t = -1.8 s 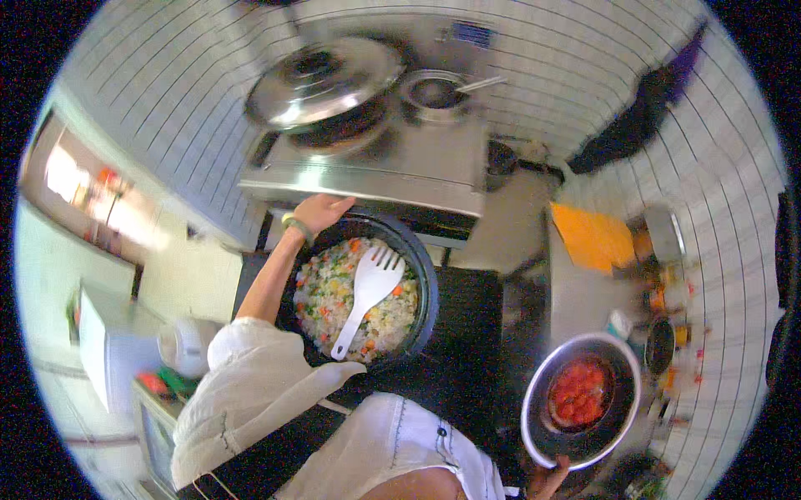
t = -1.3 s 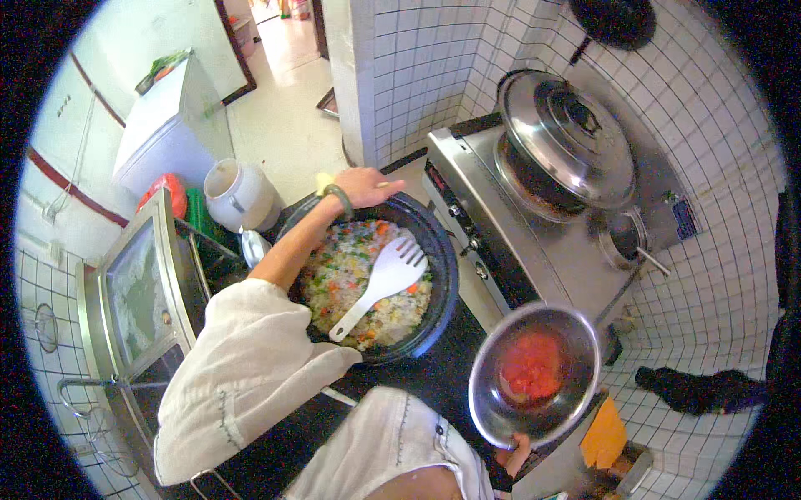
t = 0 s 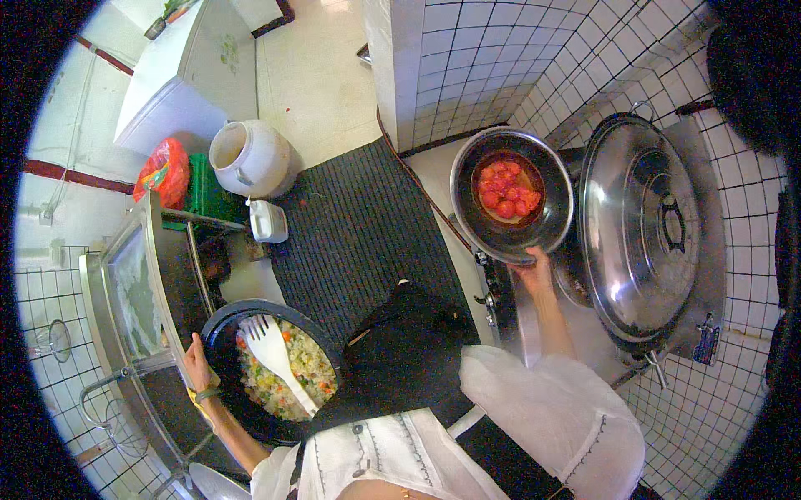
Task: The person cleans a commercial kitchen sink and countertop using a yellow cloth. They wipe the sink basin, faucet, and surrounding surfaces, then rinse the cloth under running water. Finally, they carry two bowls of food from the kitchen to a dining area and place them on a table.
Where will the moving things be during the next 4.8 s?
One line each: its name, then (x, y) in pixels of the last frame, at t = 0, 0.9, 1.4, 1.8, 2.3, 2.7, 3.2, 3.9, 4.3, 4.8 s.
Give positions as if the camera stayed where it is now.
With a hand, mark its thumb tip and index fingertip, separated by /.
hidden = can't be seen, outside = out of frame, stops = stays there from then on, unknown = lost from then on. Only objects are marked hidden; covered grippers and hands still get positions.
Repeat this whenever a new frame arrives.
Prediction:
black pot of fried rice with white paddle: (275, 371) (279, 368) (313, 371) (303, 360) (303, 347) (340, 368) (283, 296) (261, 178) (276, 153) (219, 124)
steel bowl of tomatoes: (511, 195) (530, 205) (530, 205) (530, 205) (530, 205) (530, 205) (530, 205) (543, 138) (476, 108) (399, 44)
yellow cloth: (196, 400) (206, 407) (293, 455) hidden hidden hidden hidden hidden hidden (137, 130)
left hand: (193, 334)/(202, 356) (197, 354)/(209, 369) (258, 416)/(279, 427) (287, 430)/(314, 431) (303, 419)/(335, 414) (305, 434)/(317, 436) (201, 295)/(214, 314) (177, 110)/(177, 136) (210, 86)/(203, 113) (178, 73)/(176, 100)
right hand: (530, 246)/(523, 240) (421, 288)/(417, 277) (237, 175)/(217, 174) (95, 208)/(91, 214) (89, 218)/(84, 220) (228, 205)/(224, 211) (462, 162)/(458, 164) (550, 209)/(550, 206) (527, 160)/(527, 162) (449, 93)/(452, 98)

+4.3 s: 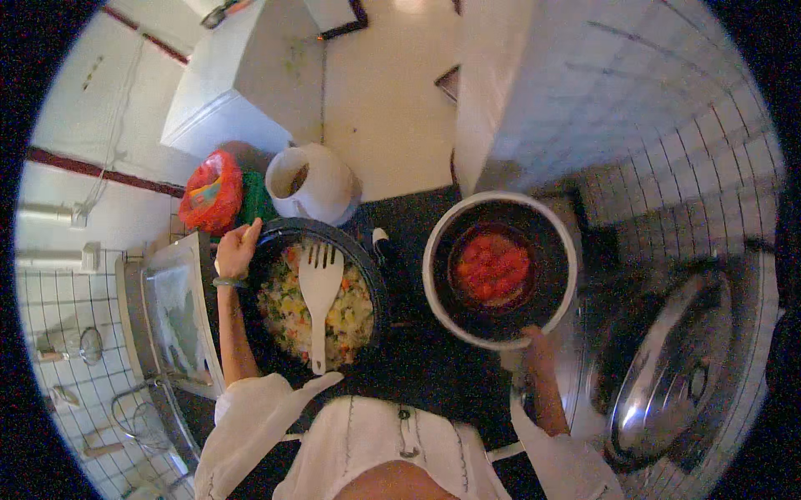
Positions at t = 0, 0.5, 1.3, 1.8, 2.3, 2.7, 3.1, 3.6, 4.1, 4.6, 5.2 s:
black pot of fried rice with white paddle: (313, 300) (263, 269) (278, 271) (250, 291) (325, 423) (305, 423) (316, 426) (248, 477) (246, 492) outside outside
steel bowl of tomatoes: (499, 270) (437, 206) (517, 219) (463, 327) (459, 418) (432, 403) (476, 418) outside outside outside outside
yellow cloth: hidden (185, 242) (181, 235) (179, 231) (252, 382) (238, 371) (243, 370) (165, 408) (162, 434) outside hidden
left hand: (253, 223)/(248, 241) (221, 198)/(221, 218) (219, 188)/(222, 199) (220, 203)/(227, 200) (292, 380)/(289, 363) (292, 370)/(284, 366) (303, 368)/(292, 362) (195, 424)/(203, 410) (197, 462)/(201, 437) outside/(172, 493) unknown
right hand: (531, 330)/(532, 327) (472, 274)/(474, 277) (522, 304)/(522, 305) (458, 384)/(458, 382) (452, 461)/(456, 454) (441, 450)/(436, 451) (472, 459)/(474, 459) outside outside outside outside

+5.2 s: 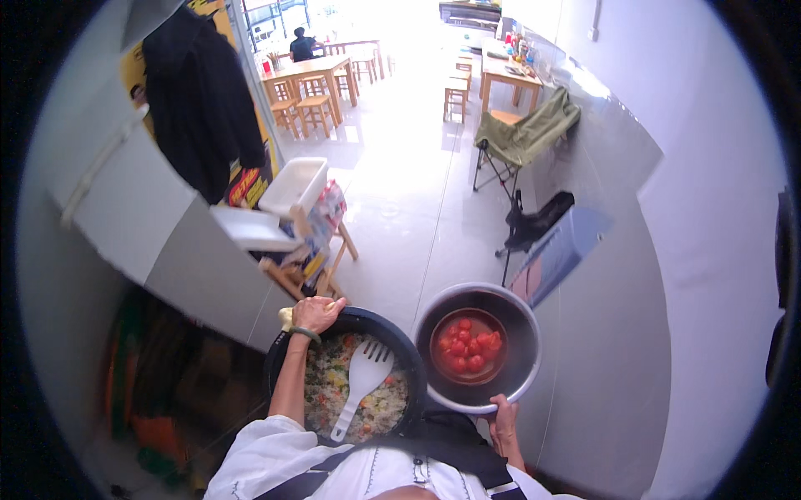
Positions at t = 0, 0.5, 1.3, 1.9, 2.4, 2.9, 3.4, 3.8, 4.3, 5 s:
black pot of fried rice with white paddle: (348, 380) (346, 388) (329, 410) (322, 410) (324, 393) (268, 336) (230, 311) (202, 279) (194, 253) (193, 228)
steel bowl of tomatoes: (476, 347) (486, 361) (500, 339) (423, 277) (356, 233) (300, 208) (311, 183) (312, 175) (316, 172) (239, 169)
yellow cloth: (287, 317) (284, 327) (245, 377) (236, 408) (250, 428) (196, 354) (172, 307) (162, 282) (164, 248) (169, 233)
left hand: (344, 296)/(330, 308) (341, 310)/(330, 315) (287, 342)/(282, 357) (259, 359)/(258, 374) (244, 380)/(248, 396) (211, 322)/(214, 340) (183, 299)/(185, 314) (173, 264)/(173, 276) (178, 236)/(176, 246) (181, 221)/(180, 230)
right hand: (494, 399)/(497, 392) (503, 410)/(506, 402) (533, 385)/(536, 375) (475, 302)/(472, 301) (404, 245)/(406, 247) (341, 218)/(339, 222) (334, 194)/(334, 195) (326, 186)/(326, 189) (323, 184)/(325, 187) (205, 209)/(207, 214)

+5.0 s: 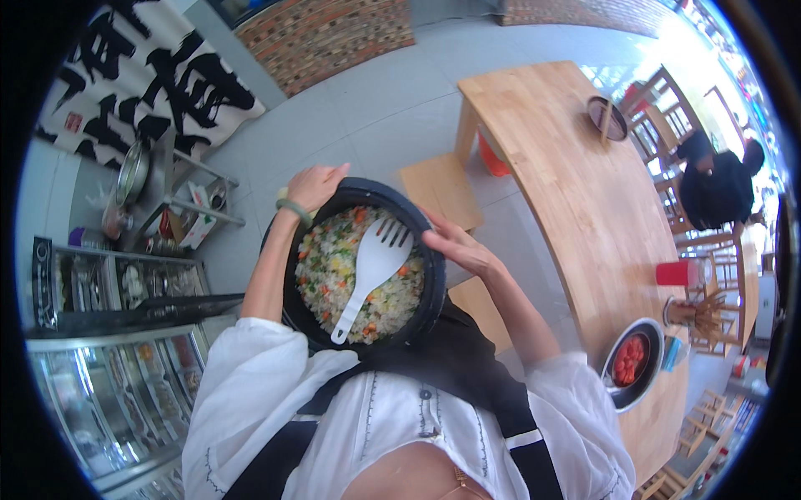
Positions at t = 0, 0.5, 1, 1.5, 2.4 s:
black pot of fried rice with white paddle: (358, 267) (342, 248) (348, 250) (344, 256) (370, 247)
yellow cloth: (283, 195) (329, 146) (339, 164) (350, 183) (391, 185)
left hand: (345, 166)/(327, 184) (325, 129)/(323, 147) (354, 174)/(340, 167) (327, 188)/(319, 184) (351, 181)/(340, 173)
right hand: (437, 235)/(433, 213) (395, 216)/(384, 204) (401, 211)/(386, 199) (356, 188)/(355, 187) (404, 223)/(398, 199)

